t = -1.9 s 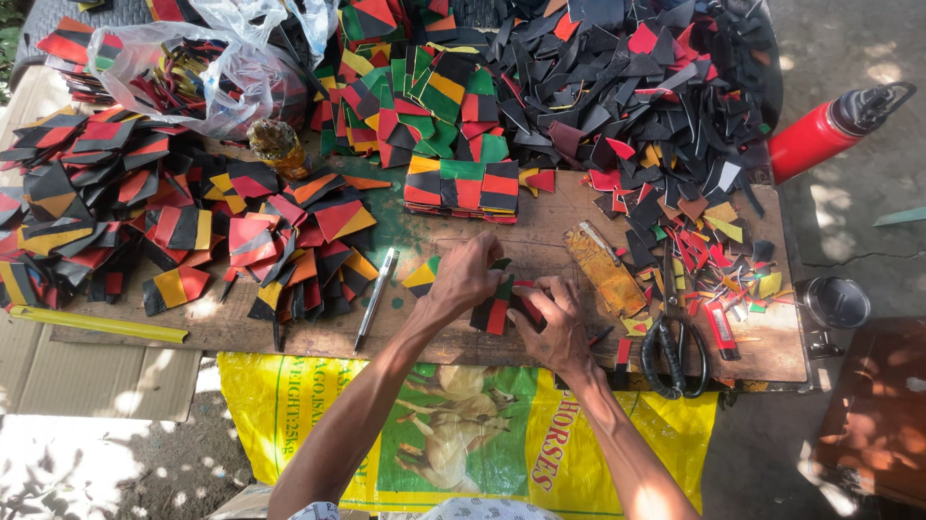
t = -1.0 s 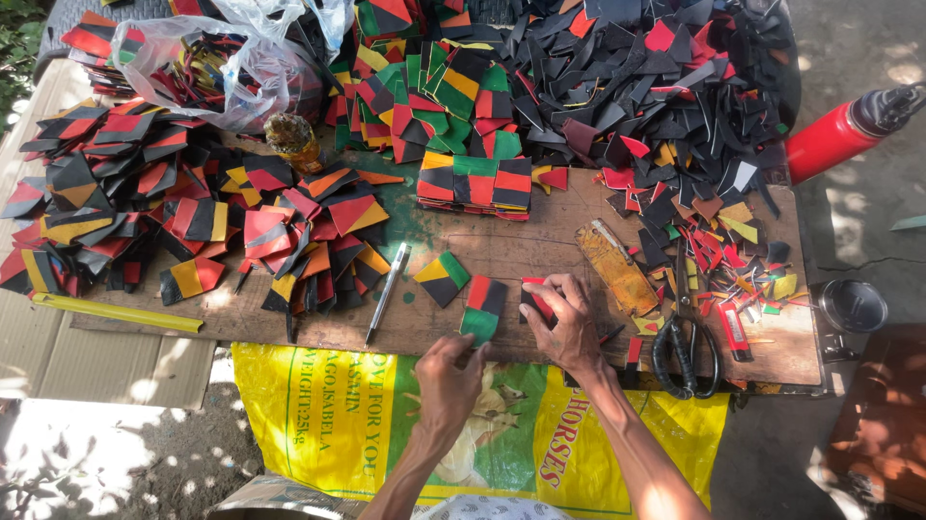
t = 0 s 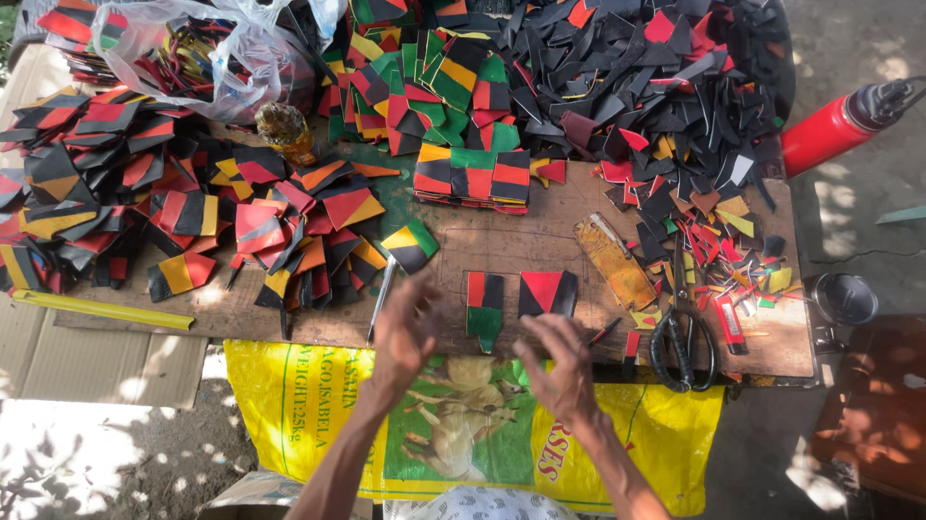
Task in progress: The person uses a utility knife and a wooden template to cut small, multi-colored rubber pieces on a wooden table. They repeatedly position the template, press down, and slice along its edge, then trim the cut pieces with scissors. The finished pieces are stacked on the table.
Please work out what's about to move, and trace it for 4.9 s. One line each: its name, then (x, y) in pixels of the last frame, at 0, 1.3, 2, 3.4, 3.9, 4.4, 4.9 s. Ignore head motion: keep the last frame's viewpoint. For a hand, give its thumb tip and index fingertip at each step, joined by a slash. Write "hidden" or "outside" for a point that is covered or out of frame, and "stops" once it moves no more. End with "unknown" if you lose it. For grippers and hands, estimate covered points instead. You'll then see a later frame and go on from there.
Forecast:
green, red and black rubber piece: (485, 308) (478, 281) stops
left hand: (437, 312)/(433, 271) (460, 293)/(462, 277) (483, 266)/(492, 252) (480, 263)/(488, 250) (479, 264)/(488, 249) (479, 266)/(481, 236) (411, 254)/(395, 234)
right hand: (515, 348)/(525, 318) (490, 353)/(499, 322) (504, 346)/(503, 321) (503, 347)/(502, 322) (503, 349)/(501, 320) (507, 352)/(492, 316) (503, 349)/(488, 315)

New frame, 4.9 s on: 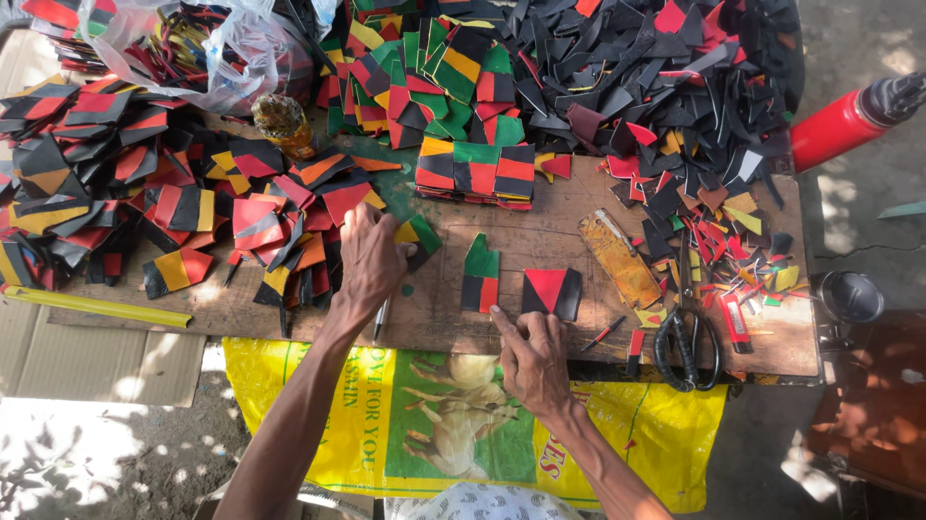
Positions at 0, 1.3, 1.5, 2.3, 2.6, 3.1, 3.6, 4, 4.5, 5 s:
red, yellow and black striped rubber piece: (176, 272) (176, 272) (176, 272) (176, 272) (176, 272) (172, 266) (195, 266) (424, 307) (497, 280) (502, 280)
left hand: (414, 246)/(397, 226) (384, 311)/(376, 299) (380, 313)/(368, 301) (265, 231)/(222, 230) (213, 226)/(201, 219) (160, 274)/(131, 246) (164, 279)/(154, 264) (409, 322)/(408, 303) (484, 284)/(483, 268) (489, 285)/(482, 267)
right hand: (507, 343)/(493, 309) (585, 332)/(586, 317) (591, 329)/(597, 315) (583, 328)/(587, 317) (584, 330)/(587, 320) (581, 331)/(583, 320) (582, 335)/(586, 322) (579, 337)/(580, 325) (587, 327)/(590, 316) (587, 326)/(589, 313)

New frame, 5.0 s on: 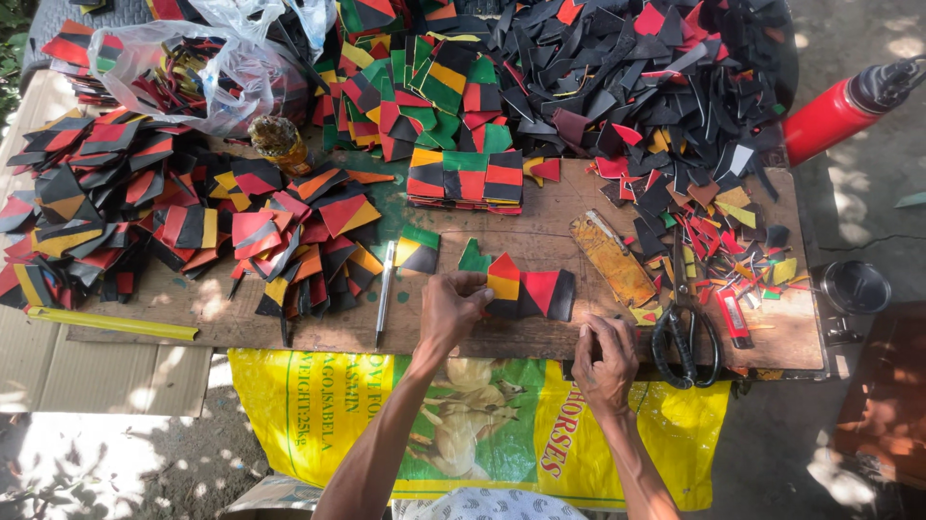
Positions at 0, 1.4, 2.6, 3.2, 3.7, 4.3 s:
red, yellow and black striped rubber piece: (503, 286) (358, 272) stops
yellow and black rubber piece: (67, 240) (67, 240) (67, 240) (68, 243) (76, 217) (393, 268)
left hand: (488, 290)/(482, 274) (213, 217)/(193, 204) (285, 272)/(257, 247) (40, 262)/(25, 240) (37, 220)/(41, 208) (356, 266)/(345, 240)
right hand: (587, 327)/(589, 315) (433, 345)/(424, 325) (341, 240)/(313, 198) (324, 217)/(314, 205) (313, 279)/(289, 255) (392, 307)/(390, 300)

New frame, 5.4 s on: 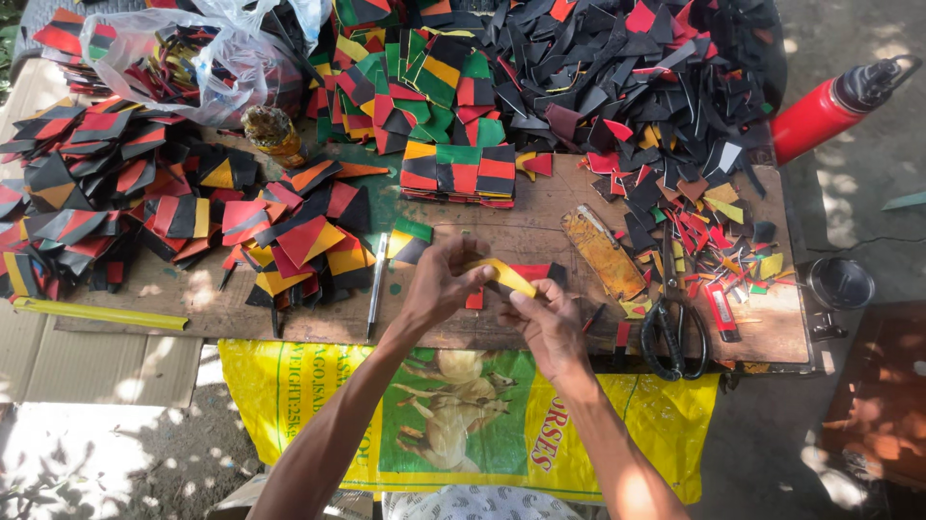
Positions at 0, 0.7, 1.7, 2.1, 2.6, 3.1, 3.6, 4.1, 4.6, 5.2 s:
green, red and black rubber piece: (475, 295) (475, 295) (475, 295) (468, 276) (458, 282) (469, 280) (470, 281) (468, 280) (464, 260) (464, 260)
yellow and black rubber piece: (506, 277) (494, 279) (497, 281) (496, 274) (494, 275) (494, 272) (496, 273) (493, 263) stops
orange-brown wooden template: (602, 254) (602, 254) (602, 254) (602, 254) (602, 254) (602, 254) (602, 254) (602, 254) (612, 251) (509, 275)
left hand: (490, 268)/(485, 243) (486, 269)/(497, 252) (487, 268)/(493, 260) (464, 290)/(451, 248) (451, 292)/(448, 270) (466, 294)/(460, 267) (468, 291)/(462, 264) (468, 295)/(457, 263) (436, 259)/(429, 238) (464, 265)/(466, 245)
right hand: (517, 297)/(520, 288) (514, 303)/(516, 287) (517, 305)/(503, 282) (504, 306)/(498, 281) (494, 311)/(496, 277) (493, 310)/(490, 272) (493, 311)/(490, 271) (547, 281)/(549, 257) (616, 280)/(635, 265) (573, 269)/(575, 248)

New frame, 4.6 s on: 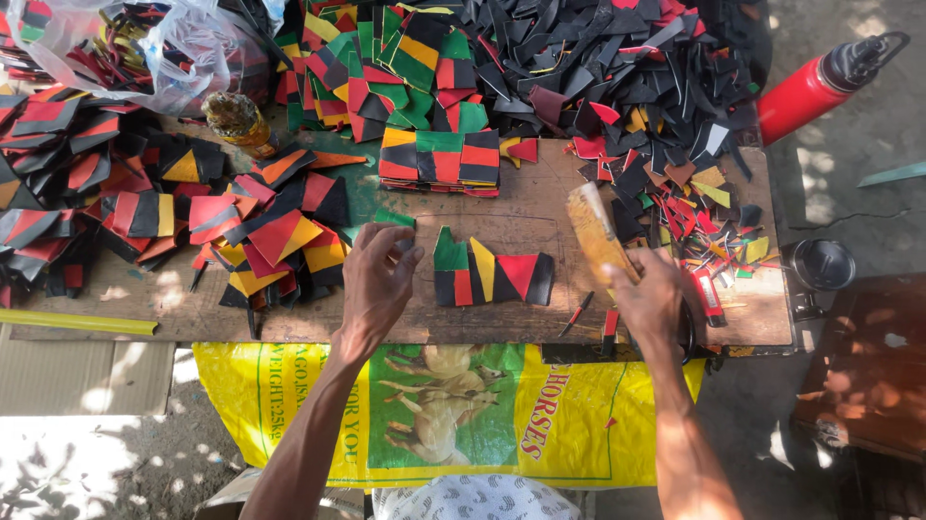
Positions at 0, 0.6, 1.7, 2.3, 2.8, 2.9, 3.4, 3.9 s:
orange-brown wooden template: (600, 238) (497, 263) (498, 279) (490, 278) stops
left hand: (422, 250)/(414, 228) (451, 255)/(452, 234) (453, 274)/(444, 254) (435, 278)/(427, 259) stops
right hand: (606, 268)/(624, 253) (563, 259)/(565, 237) (552, 292)/(551, 268) (545, 296)/(539, 276) (540, 296)/(538, 277) (540, 296)/(538, 277) (544, 304)/(517, 280) (515, 310)/(489, 273)

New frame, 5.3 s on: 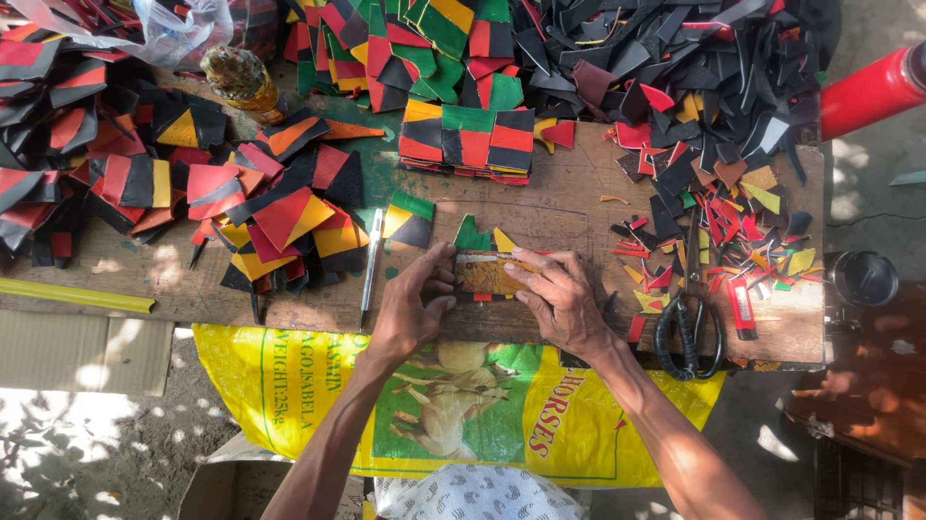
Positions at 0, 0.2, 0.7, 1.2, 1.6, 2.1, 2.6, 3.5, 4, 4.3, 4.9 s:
orange-brown wooden template: (499, 274) (501, 275) (498, 279) (497, 278) (496, 278) (496, 277) (497, 278) (526, 277) stops
left hand: (452, 302)/(449, 242) (445, 299)/(442, 238) (466, 235)/(467, 226) (465, 231)/(465, 221) (467, 230)/(465, 220) (432, 274)/(431, 242) (453, 274)/(448, 246) (476, 287)/(520, 272) (480, 288)/(518, 270) (482, 288)/(508, 269) (482, 287)/(507, 262)
right hand: (522, 298)/(508, 267) (522, 298)/(510, 268) (522, 301)/(506, 274) (518, 300)/(503, 274) (509, 310)/(505, 275) (506, 307)/(504, 273) (507, 305)/(506, 274) (596, 285)/(596, 261) (576, 293)/(571, 266) (546, 297)/(550, 252) (531, 305)/(532, 236)

